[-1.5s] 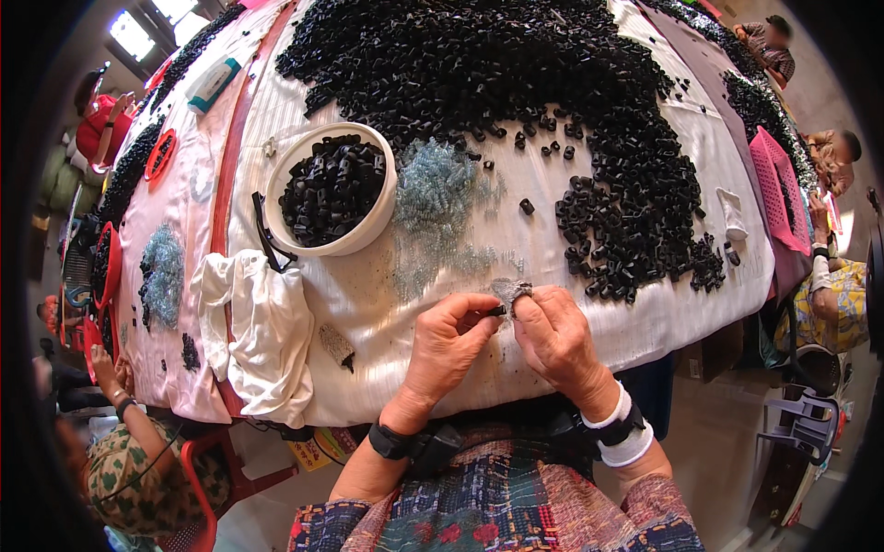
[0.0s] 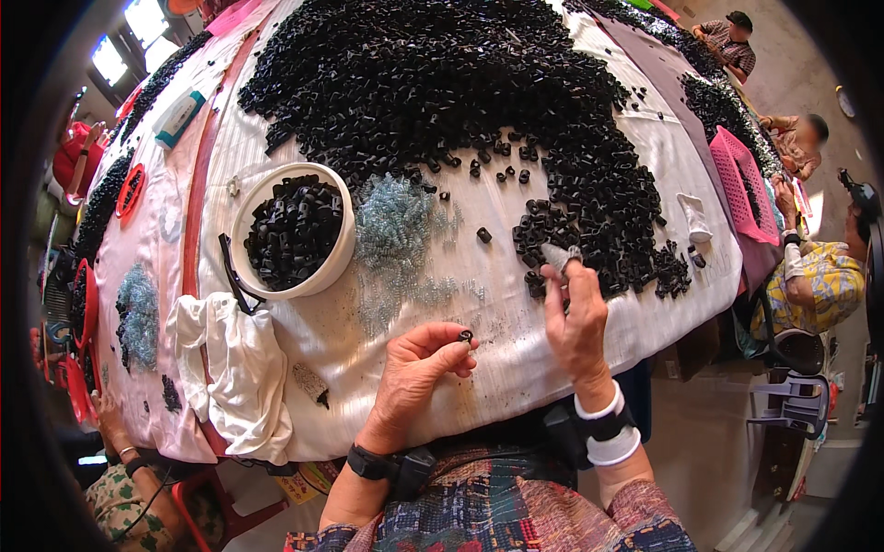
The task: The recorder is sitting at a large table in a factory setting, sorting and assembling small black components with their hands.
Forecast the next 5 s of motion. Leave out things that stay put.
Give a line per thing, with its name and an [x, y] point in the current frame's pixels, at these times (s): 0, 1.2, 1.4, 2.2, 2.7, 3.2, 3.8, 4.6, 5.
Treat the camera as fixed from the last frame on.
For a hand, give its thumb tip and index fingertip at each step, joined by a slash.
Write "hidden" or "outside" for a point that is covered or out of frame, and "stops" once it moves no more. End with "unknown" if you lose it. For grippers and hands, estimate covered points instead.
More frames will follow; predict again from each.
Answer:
small black plastic clip part: [466, 335] [469, 339] [469, 338] [470, 339] [470, 338] [469, 336] [484, 337] [470, 336] [484, 335]
left hand: [461, 346]/[464, 334] [464, 351]/[467, 337] [464, 351]/[467, 337] [465, 350]/[469, 338] [467, 350]/[468, 337] [464, 349]/[466, 334] [480, 347]/[483, 334] [469, 347]/[471, 332] [483, 346]/[483, 334]
right hand: [555, 287]/[556, 264] [553, 304]/[545, 290] [549, 279]/[550, 260] [542, 270]/[536, 252] [532, 303]/[527, 289] [525, 269]/[529, 255] [537, 274]/[537, 257] [487, 337]/[491, 325] [497, 332]/[500, 318]

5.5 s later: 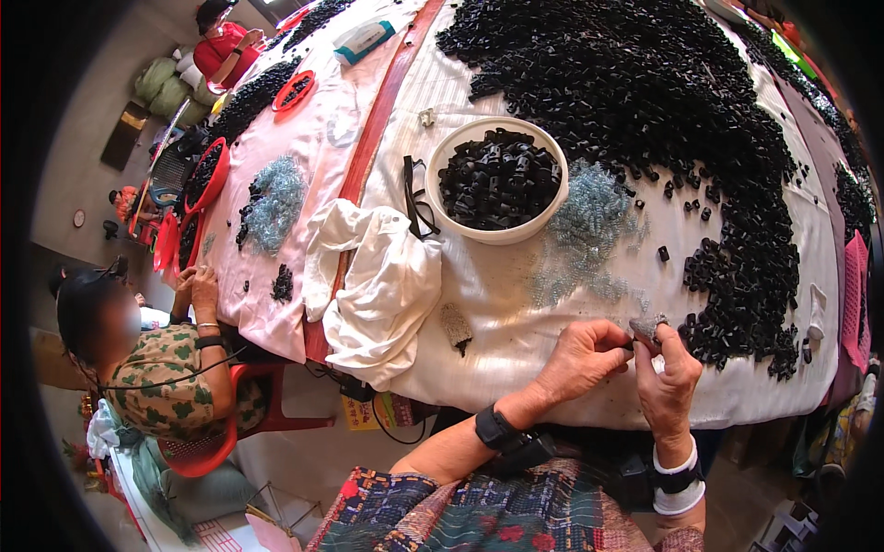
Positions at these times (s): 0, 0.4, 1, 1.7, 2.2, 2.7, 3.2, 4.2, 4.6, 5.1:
small black plastic clip part: [628, 346] [626, 342] [624, 340] [627, 347] [625, 347] [623, 350] [623, 348] [624, 348] [556, 222] hidden
small black plastic clip part: [634, 344] [630, 347] [625, 352] [628, 352] [624, 354] [623, 355] [625, 355] [629, 354] [557, 231] hidden
left hand: [626, 353]/[630, 344] [625, 347]/[626, 346] [620, 337]/[622, 339] [623, 343]/[624, 341] [614, 344]/[618, 343] [616, 344]/[620, 344] [619, 346]/[621, 351] [616, 351]/[620, 356] [540, 227]/[561, 239] [573, 278]/[587, 289]
right hand: [643, 343]/[654, 327] [639, 344]/[647, 330] [624, 361]/[646, 331] [617, 356]/[637, 335] [617, 358]/[639, 338] [614, 357]/[639, 340] [615, 356]/[635, 342] [616, 359]/[638, 346] [669, 326]/[677, 302] [637, 333]/[643, 309]

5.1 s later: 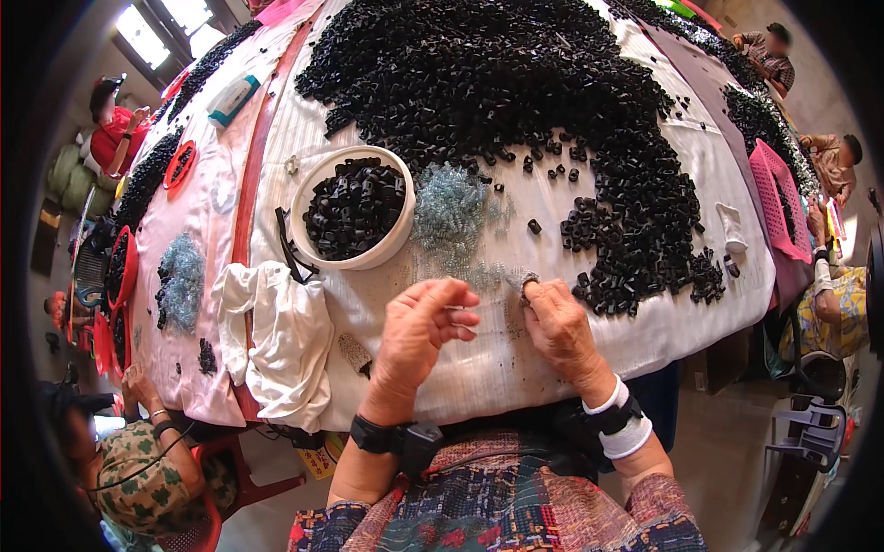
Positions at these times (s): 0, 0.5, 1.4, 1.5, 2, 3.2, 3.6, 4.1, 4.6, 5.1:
left hand: [440, 280]/[460, 285] [505, 327]/[508, 327] [504, 325]/[502, 324] [503, 325]/[502, 326] [500, 316]/[501, 312] [487, 326]/[491, 312] [481, 320]/[485, 308] [493, 327]/[493, 315] [506, 331]/[505, 320] [505, 331]/[503, 320]
right hand: [532, 310]/[528, 286] [523, 340]/[522, 319] [580, 288]/[574, 264] [584, 289]/[578, 267] [543, 274]/[547, 241] [560, 302]/[560, 283] [522, 313]/[520, 290] [537, 305]/[540, 276] [520, 316]/[530, 281] [524, 321]/[529, 298]

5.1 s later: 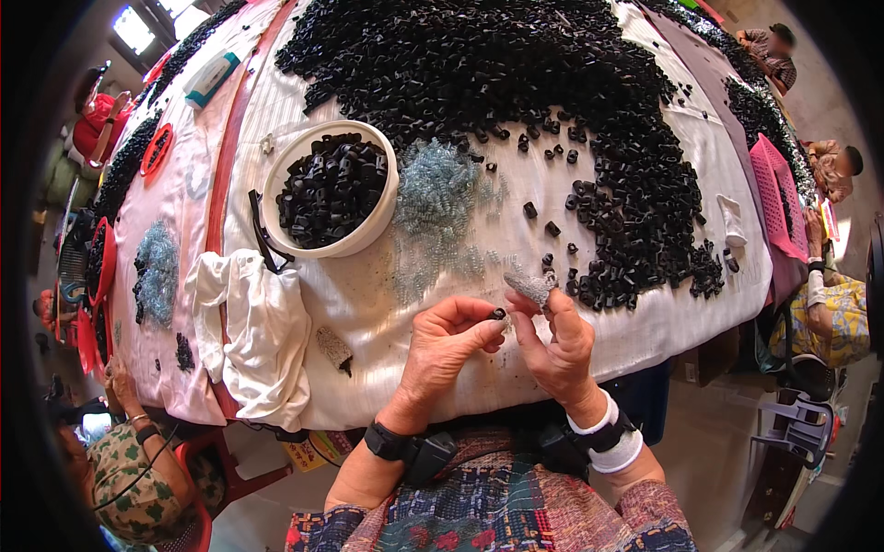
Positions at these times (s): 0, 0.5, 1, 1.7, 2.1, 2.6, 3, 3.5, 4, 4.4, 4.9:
small black plastic clip part: hidden hidden hidden [525, 276] [504, 308] [509, 313] [517, 318] hidden hidden hidden hidden
right hand: [517, 314]/[524, 291] [580, 279]/[587, 260] [550, 273]/[552, 245] [537, 283]/[541, 259] [516, 310]/[521, 294] [521, 315]/[525, 301] [529, 320]/[531, 308] [527, 312]/[528, 297] [532, 310]/[527, 301] [531, 315]/[524, 298] [528, 318]/[526, 297]

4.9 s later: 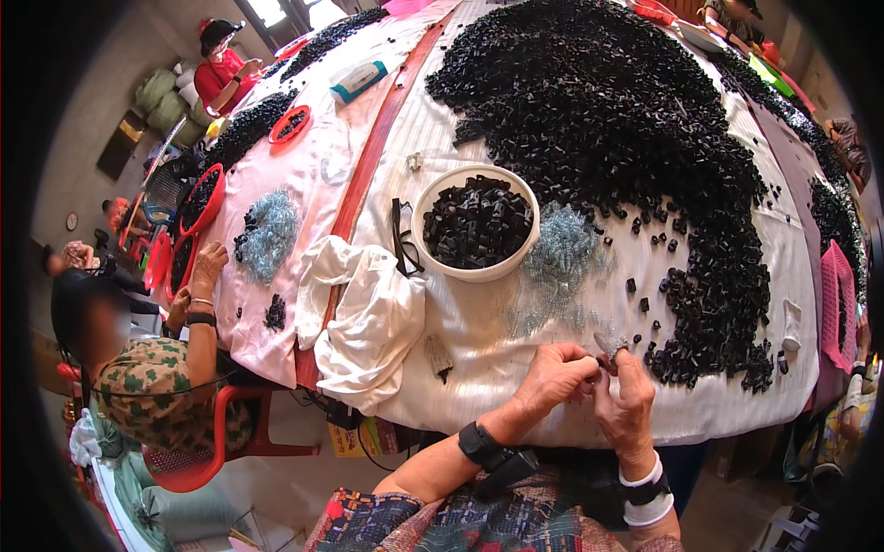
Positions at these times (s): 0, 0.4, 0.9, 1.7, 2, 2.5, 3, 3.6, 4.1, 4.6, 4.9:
small black plastic clip part: hidden [594, 356] [588, 376] [591, 375] [593, 375] [588, 380] [596, 376] [593, 377] [594, 373] stops
left hand: [595, 362]/[597, 367] [585, 357]/[587, 364] [586, 359]/[588, 362] [598, 368]/[599, 375] [582, 363]/[584, 365] [580, 371]/[583, 373] [592, 377]/[592, 370] stops
right hand: [607, 373]/[612, 354] [572, 384]/[604, 351] [575, 375]/[601, 357] [585, 381]/[606, 368] [582, 379]/[604, 364] [580, 384]/[602, 370] [588, 384]/[607, 369] [581, 388]/[600, 371] [587, 383]/[603, 368] [597, 373]/[600, 361] [596, 372]/[603, 356]

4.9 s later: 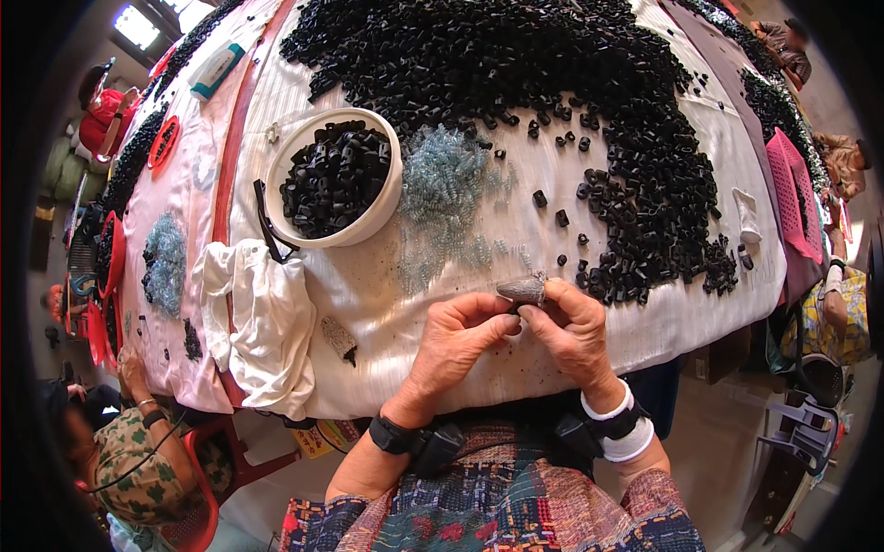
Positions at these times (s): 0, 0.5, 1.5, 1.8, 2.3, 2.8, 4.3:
right hand: [522, 312]/[525, 292] [525, 313]/[534, 278] [513, 327]/[529, 305] [509, 328]/[523, 306] [510, 329]/[521, 304] [524, 312]/[526, 287] [523, 311]/[526, 292]

